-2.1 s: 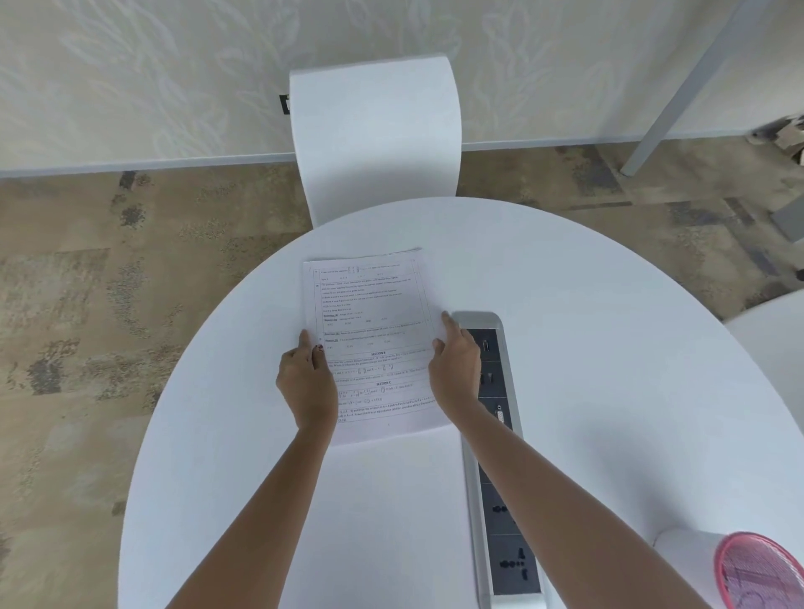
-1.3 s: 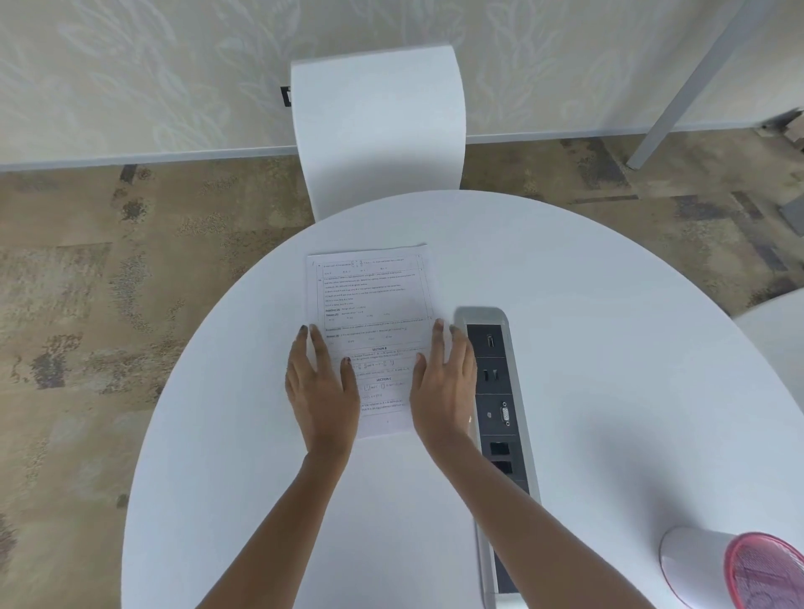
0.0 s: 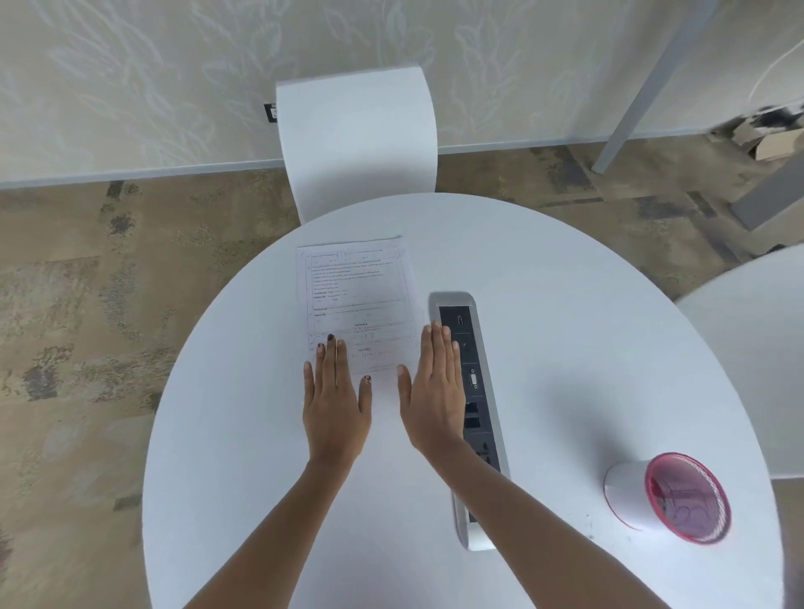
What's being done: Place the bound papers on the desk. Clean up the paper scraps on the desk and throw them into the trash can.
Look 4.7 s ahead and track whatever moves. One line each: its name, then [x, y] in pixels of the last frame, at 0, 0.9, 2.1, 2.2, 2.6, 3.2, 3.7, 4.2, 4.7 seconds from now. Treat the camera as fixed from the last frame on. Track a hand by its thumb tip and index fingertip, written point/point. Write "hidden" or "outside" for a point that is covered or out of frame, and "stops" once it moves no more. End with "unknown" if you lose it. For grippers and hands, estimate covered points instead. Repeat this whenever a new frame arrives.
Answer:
small paper scraps: hidden [606, 589] [606, 589] [606, 589] [601, 567] hidden hidden hidden hidden
left hand: [361, 376]/[334, 347] outside/[399, 562] outside/[397, 574] stops
right hand: [406, 364]/[433, 332] outside outside outside [575, 587]/outside [593, 567]/[612, 532] outside/[591, 572] [572, 559]/[594, 522] outside/[567, 557]

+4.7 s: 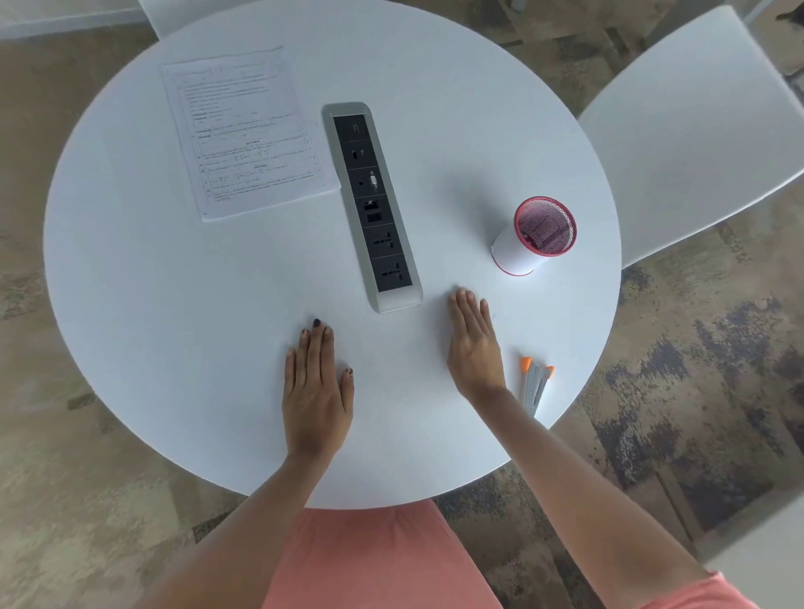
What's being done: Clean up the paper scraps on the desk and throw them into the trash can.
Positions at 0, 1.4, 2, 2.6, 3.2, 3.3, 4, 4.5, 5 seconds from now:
right hand: [472, 331]/[458, 300] [480, 382]/[458, 352] [476, 324]/[467, 316] [573, 233]/[556, 224] [553, 271]/[540, 249] [520, 332]/[509, 294] [459, 377]/[433, 325] [475, 411]/[453, 388] [486, 325]/[485, 315]

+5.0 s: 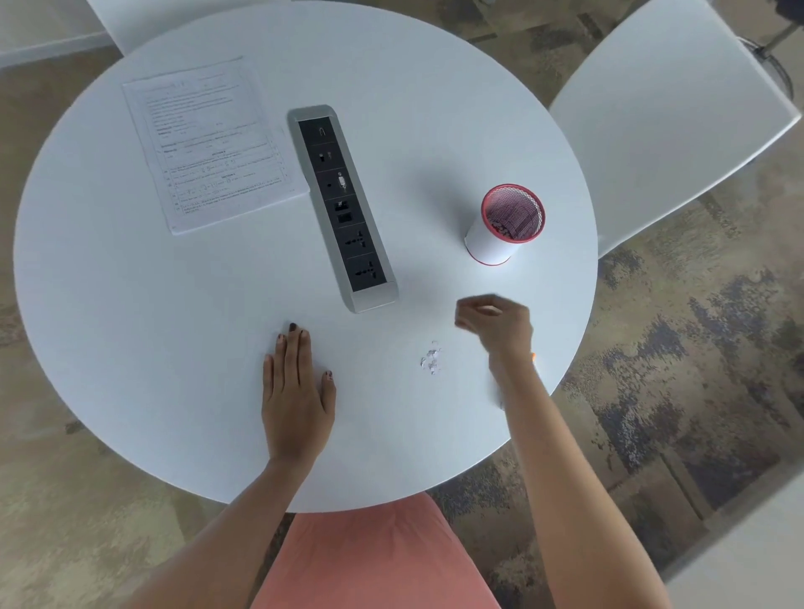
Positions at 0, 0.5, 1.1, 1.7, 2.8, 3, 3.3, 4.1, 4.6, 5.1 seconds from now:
right hand: [460, 316]/[458, 307] [538, 231]/[526, 223] [522, 263]/[504, 228] [450, 390]/[428, 355] [447, 425]/[418, 390] [446, 418]/[420, 399] [429, 379]/[424, 372] [550, 220]/[530, 206] [488, 312]/[472, 292] [437, 422]/[440, 362]

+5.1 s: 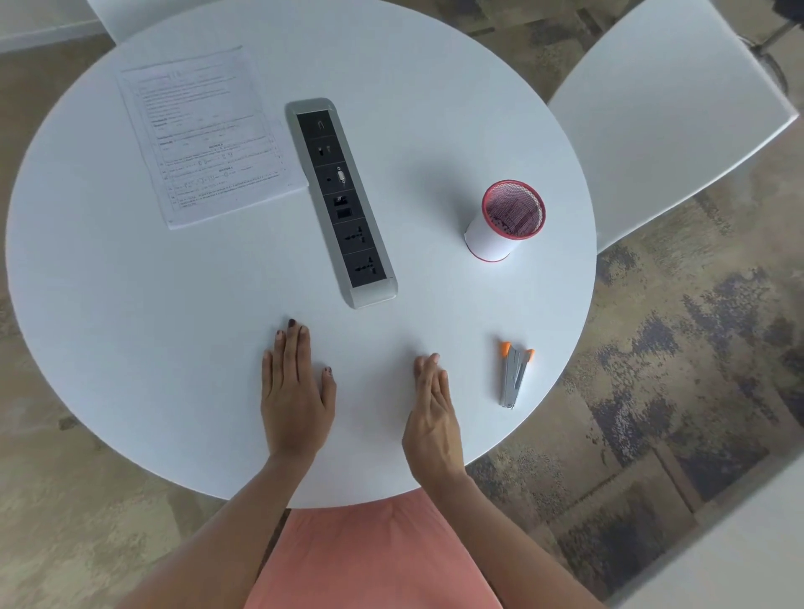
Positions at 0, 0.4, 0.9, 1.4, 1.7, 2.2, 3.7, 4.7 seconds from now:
right hand: [437, 418]/[440, 358] [408, 389]/[421, 352] [419, 396]/[402, 382] [434, 403]/[411, 376] [439, 407]/[415, 372] [508, 282]/[495, 256] [430, 425]/[405, 380] [425, 399]/[410, 377]

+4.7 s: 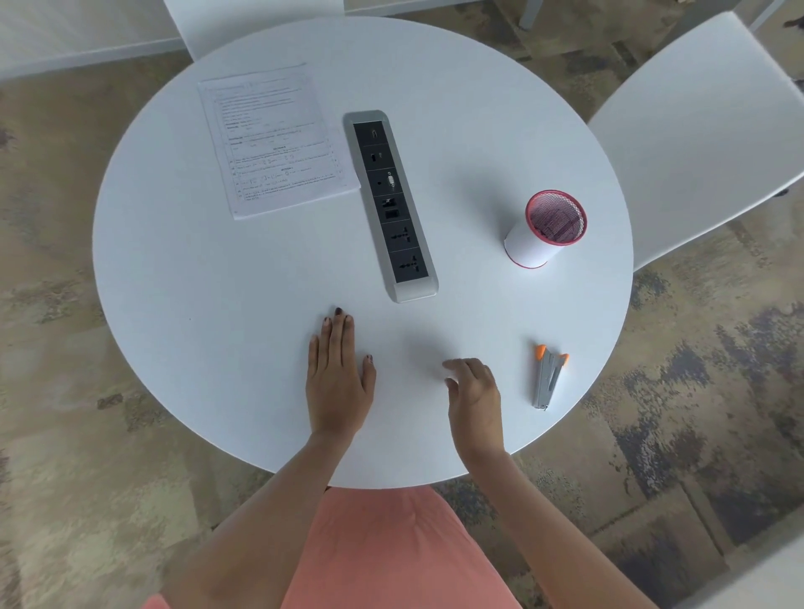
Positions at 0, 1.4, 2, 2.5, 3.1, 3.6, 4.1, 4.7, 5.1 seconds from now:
right hand: [460, 393]/[447, 371] [467, 433]/[444, 400] [459, 391]/[447, 370] [460, 395]/[446, 379] [480, 413]/[451, 380] [497, 358]/[481, 327] [584, 227]/[576, 213] [492, 307]/[486, 296] [458, 392]/[451, 369]

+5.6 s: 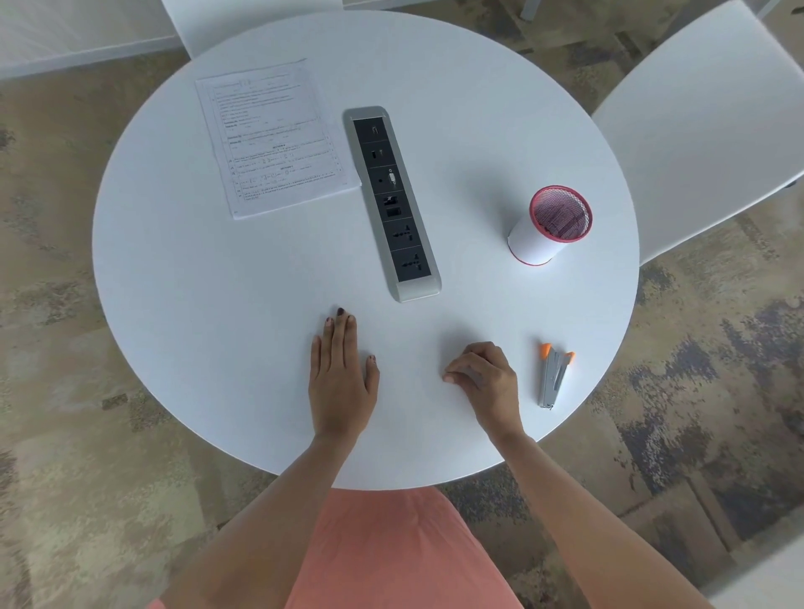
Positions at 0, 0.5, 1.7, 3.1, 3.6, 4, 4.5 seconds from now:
right hand: [453, 376]/[452, 373] [466, 371]/[456, 369] [585, 206]/[575, 203] [461, 383]/[452, 378] [449, 380]/[443, 379] [453, 369]/[453, 372] [465, 371]/[457, 373]

